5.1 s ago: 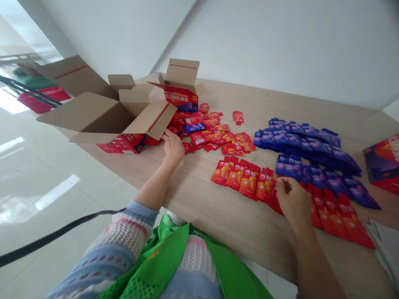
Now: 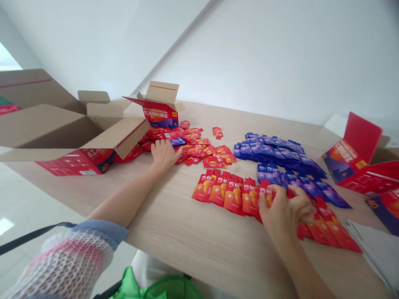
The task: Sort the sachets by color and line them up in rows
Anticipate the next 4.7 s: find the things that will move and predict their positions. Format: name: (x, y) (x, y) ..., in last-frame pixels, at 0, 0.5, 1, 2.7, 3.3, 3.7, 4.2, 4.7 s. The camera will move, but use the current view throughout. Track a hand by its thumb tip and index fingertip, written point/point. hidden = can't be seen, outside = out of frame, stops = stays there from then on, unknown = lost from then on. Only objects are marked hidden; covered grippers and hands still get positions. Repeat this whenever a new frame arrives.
red sachet: hidden hidden (208, 160) (300, 213) stops
red sachet: hidden hidden hidden hidden hidden hidden (238, 163) (268, 206)
left hand: (181, 149)/(169, 145) (176, 161)/(176, 163) (197, 155)/(195, 162) (193, 143)/(190, 147) (200, 160)/(201, 150) (194, 148)/(198, 142) (225, 172)/(226, 166) (255, 210)/(255, 213)
right hand: (266, 194)/(272, 190) (273, 195)/(273, 192) (251, 197)/(249, 193) (315, 199)/(326, 208) (312, 195)/(320, 203) (302, 193)/(307, 199) (273, 200)/(277, 188) (271, 203)/(266, 202)

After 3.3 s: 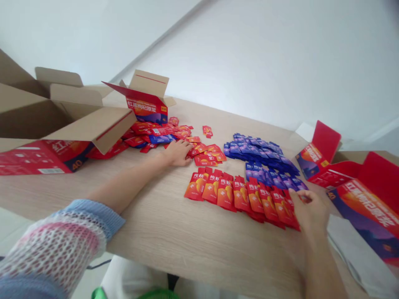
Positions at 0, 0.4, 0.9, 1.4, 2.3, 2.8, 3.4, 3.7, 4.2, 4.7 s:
red sachet: hidden hidden (234, 160) (261, 200) (289, 204) (300, 205) (296, 210) (296, 210) (296, 210) hidden
red sachet: hidden hidden hidden hidden hidden hidden hidden (191, 151) (187, 147) (214, 147)
left hand: (191, 159)/(192, 148) (186, 146)/(190, 139) (219, 170)/(221, 163) (247, 206)/(246, 208) (191, 144)/(190, 142) (184, 144)/(183, 143) (178, 143)/(175, 135) (192, 152)/(189, 147) (186, 150)/(179, 140) (230, 142)/(219, 134)
right hand: (292, 190)/(298, 196) (285, 188)/(289, 194) (265, 195)/(267, 184) (264, 197)/(258, 197) unknown

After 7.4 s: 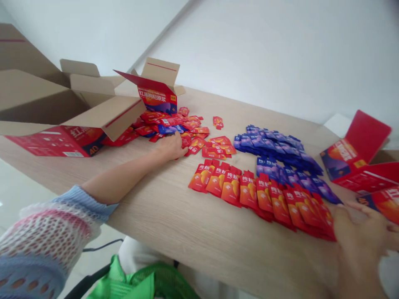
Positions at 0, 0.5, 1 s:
red sachet: (186, 144) (192, 150) (204, 160)

